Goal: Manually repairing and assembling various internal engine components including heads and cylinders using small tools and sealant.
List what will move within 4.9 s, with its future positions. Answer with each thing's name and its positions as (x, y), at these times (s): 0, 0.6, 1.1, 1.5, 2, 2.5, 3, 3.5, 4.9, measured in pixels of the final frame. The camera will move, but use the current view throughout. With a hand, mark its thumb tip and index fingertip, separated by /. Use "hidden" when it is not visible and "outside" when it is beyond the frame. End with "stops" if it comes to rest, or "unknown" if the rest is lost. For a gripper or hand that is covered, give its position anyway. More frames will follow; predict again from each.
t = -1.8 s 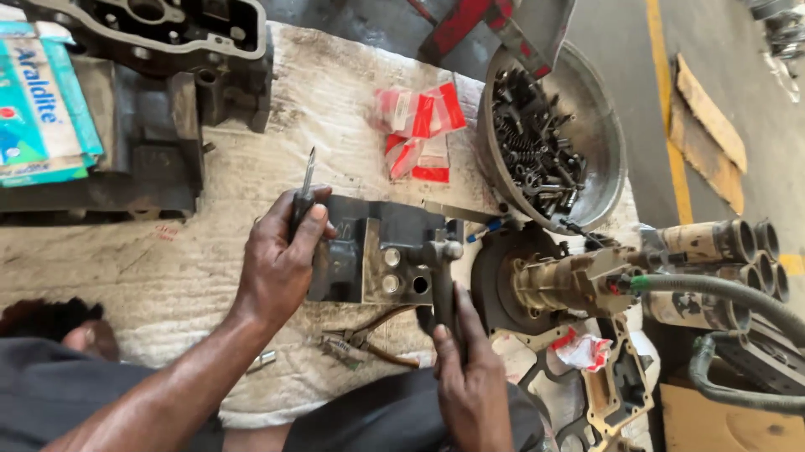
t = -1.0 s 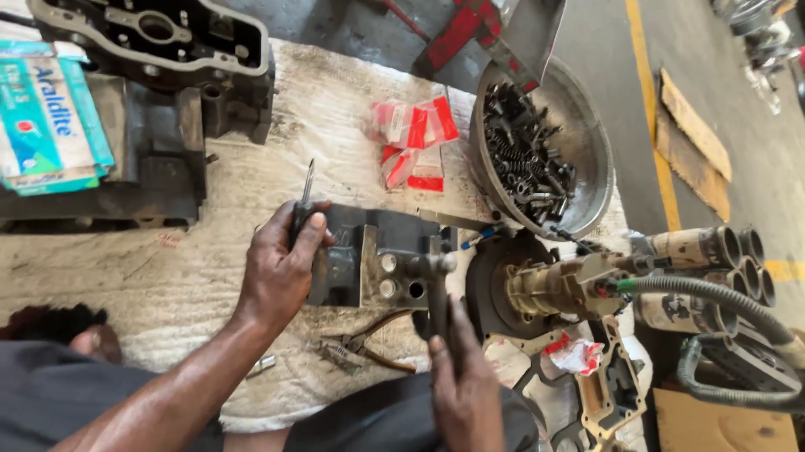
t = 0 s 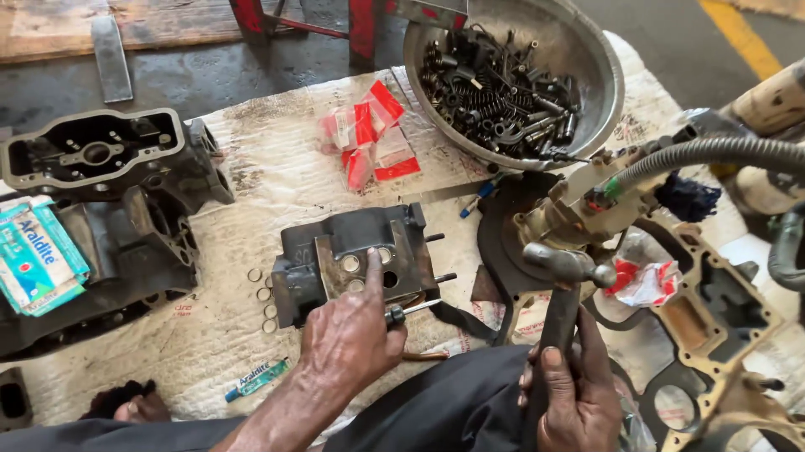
black-handled screwdriver: (399, 314) (406, 315) (395, 334) (374, 332) (372, 337) (376, 334) (321, 346) (307, 355) (394, 324)
ball-peen hammer: (557, 329) (547, 329) (536, 324) (397, 300) (376, 303) (377, 299) (368, 309) (374, 318) (525, 340)
left hand: (392, 333)/(364, 249) (395, 335)/(377, 245) (383, 352)/(375, 261) (345, 347)/(354, 264) (352, 348)/(356, 265) (353, 350)/(357, 263) (316, 356)/(309, 277) (308, 362)/(293, 273) (374, 340)/(369, 250)
right hand: (552, 353)/(580, 312) (539, 356)/(565, 314) (535, 353)/(559, 309) (422, 324)/(429, 276) (408, 316)/(413, 269) (405, 309)/(412, 260) (405, 323)/(413, 275) (412, 328)/(421, 284) (530, 369)/(549, 313)

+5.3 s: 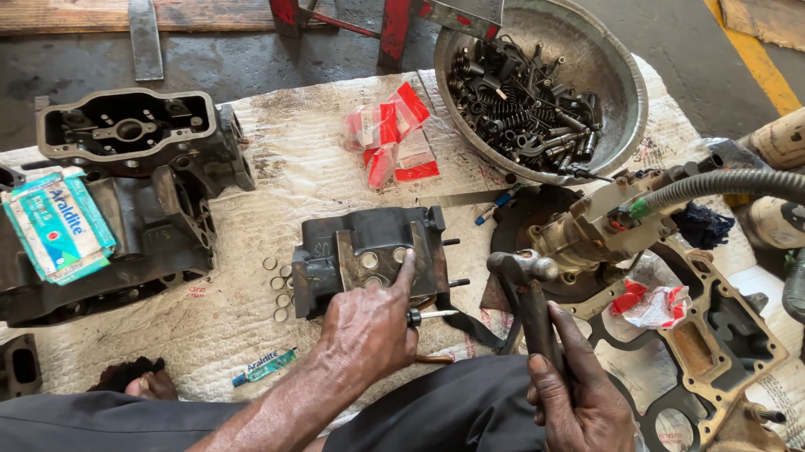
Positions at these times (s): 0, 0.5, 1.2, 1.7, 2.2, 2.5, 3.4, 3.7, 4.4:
black-handled screwdriver: (414, 316) (406, 331) (393, 338) (218, 280) (206, 269) (219, 268) (227, 267) stops
ball-peen hammer: (536, 324) (439, 283) (459, 280) (517, 309) (464, 246) stops
left hand: (399, 333)/(400, 243) (386, 344)/(390, 257) (364, 353)/(379, 263) (241, 285)/(226, 222) (227, 268)/(235, 220) (234, 269)/(243, 222) (241, 271)/(258, 225) stops
right hand: (534, 359)/(556, 308) (444, 309)/(453, 264) (462, 319)/(470, 273) (513, 326)/(526, 284) (365, 329)/(370, 309) (379, 296)/(409, 242) (401, 290)/(379, 237) (401, 291)/(374, 239) (402, 288)/(382, 250)

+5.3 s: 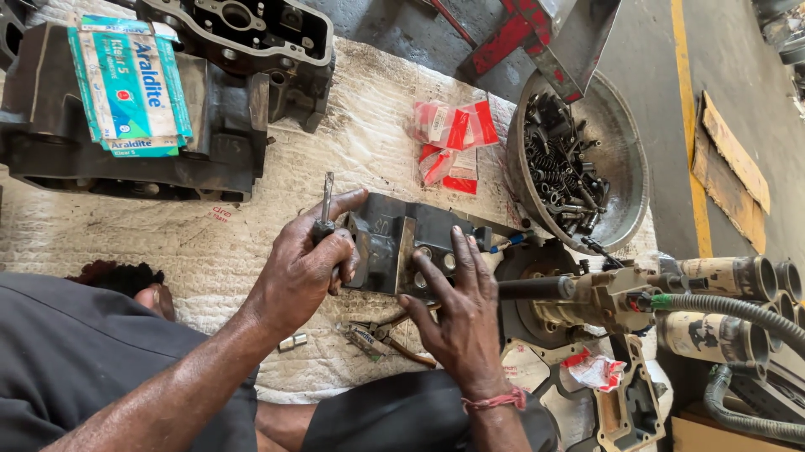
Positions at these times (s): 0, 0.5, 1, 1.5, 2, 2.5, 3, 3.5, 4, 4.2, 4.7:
black-handled screwdriver: (323, 227) (324, 228) (326, 230) (326, 231) (333, 242) (362, 288) (375, 304) (439, 370) (477, 359) (494, 348) (531, 412)
left hand: (344, 241)/(362, 196) (345, 241)/(363, 199) (347, 243)/(364, 200) (347, 244)/(364, 200) (343, 256)/(371, 217) (377, 316)/(438, 297) (383, 335)/(429, 288) (430, 374)/(453, 291) (461, 362)/(474, 291) (490, 362)/(476, 289) (520, 413)/(483, 353)
right hand: (403, 298)/(424, 251) (407, 300)/(424, 260) (405, 321)/(465, 266) (395, 317)/(444, 267) (415, 316)/(450, 264) (463, 331)/(491, 284) (465, 331)/(461, 286) (523, 389)/(566, 351) outside/(669, 443) outside/(663, 451) outside

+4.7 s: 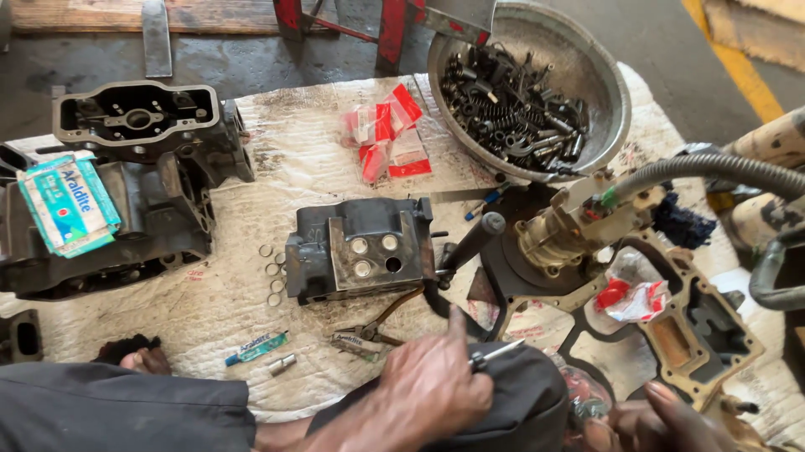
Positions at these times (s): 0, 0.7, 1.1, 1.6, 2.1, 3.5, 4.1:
black-handled screwdriver: (478, 360) (240, 271) (238, 275) (241, 275) (243, 275) stops
left hand: (456, 364)/(424, 320) (243, 279)/(229, 216) (246, 283)/(236, 218) (247, 286)/(237, 223) (248, 286)/(237, 224) (251, 287)/(243, 230) (254, 286)/(248, 229)
right hand: (640, 411)/(650, 391) (343, 322)/(389, 246) (353, 287)/(401, 224) (345, 291)/(372, 229) (369, 298)/(370, 239) (379, 311)/(352, 244) (395, 307)/(412, 255)

